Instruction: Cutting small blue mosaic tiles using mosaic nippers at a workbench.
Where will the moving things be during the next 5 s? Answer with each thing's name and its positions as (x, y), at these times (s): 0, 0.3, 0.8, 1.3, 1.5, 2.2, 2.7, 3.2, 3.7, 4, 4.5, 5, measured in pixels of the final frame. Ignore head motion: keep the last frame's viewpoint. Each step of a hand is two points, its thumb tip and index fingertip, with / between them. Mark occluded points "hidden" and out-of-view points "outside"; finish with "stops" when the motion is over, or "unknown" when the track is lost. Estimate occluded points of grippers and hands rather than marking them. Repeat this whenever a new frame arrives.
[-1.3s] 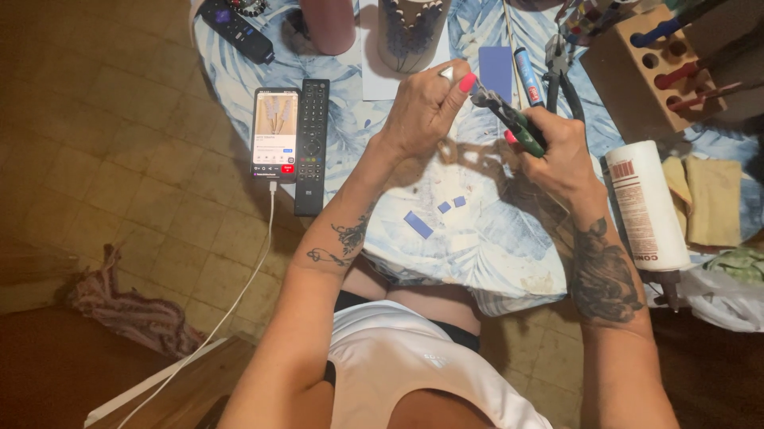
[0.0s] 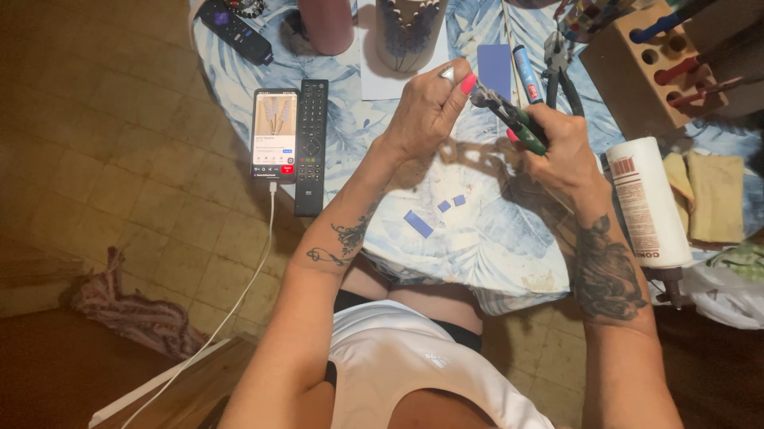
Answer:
small blue mosaic tile piece: (475, 88) (473, 89) (477, 98) (473, 103) (474, 103) (479, 98) (479, 99) (479, 100) (481, 100) (484, 104) stops
left hand: (470, 81)/(443, 111) (469, 81)/(439, 113) (472, 91)/(450, 108) (469, 94)/(443, 112) (470, 95)/(446, 110) (473, 90)/(441, 114) (473, 89)/(446, 113) (474, 90)/(455, 113) (477, 87)/(449, 112) (481, 94)/(455, 114) (485, 100)/(462, 118) (481, 99)/(455, 118)
right hand: (516, 136)/(519, 131) (515, 143)/(524, 136) (526, 144)/(513, 126) (512, 143)/(512, 126) (515, 144)/(517, 136) (521, 142)/(517, 127) (527, 149)/(518, 130) (525, 148)/(522, 135) (526, 149)/(528, 136) (523, 147)/(518, 133) stops

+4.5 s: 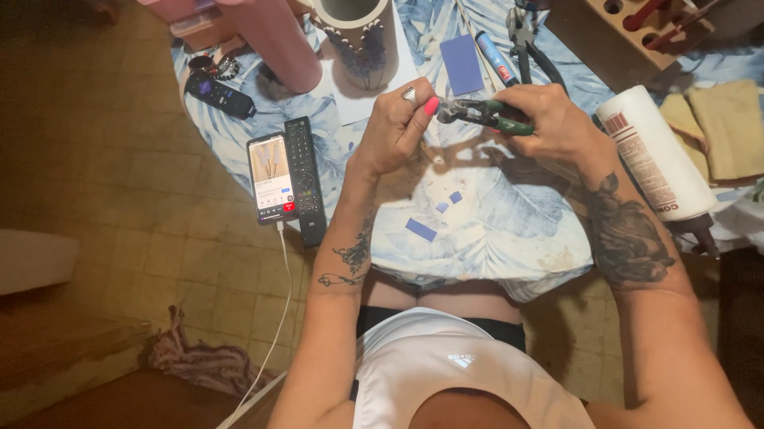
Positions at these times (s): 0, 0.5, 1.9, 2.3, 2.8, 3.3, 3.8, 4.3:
green-handled mosaic nippers: (485, 113) (484, 113) (484, 101) (495, 71) (489, 65) (487, 70) (486, 67) (473, 73)
small blue mosaic tile piece: (438, 108) (436, 108) hidden hidden (419, 77) (418, 83) (424, 87) hidden
left hand: (432, 100)/(419, 122) (430, 100)/(414, 122) (429, 94)/(409, 121) (420, 81)/(419, 104) (405, 66)/(428, 68) (402, 64)/(427, 82) (409, 66)/(430, 86) (390, 156)/(381, 171)
right hand: (494, 133)/(492, 116) (496, 131)/(500, 122) (506, 118)/(498, 115) (484, 112)/(484, 102) (474, 104)/(472, 103) (472, 107)/(469, 103) (465, 103)/(463, 101) (459, 107)/(461, 103)

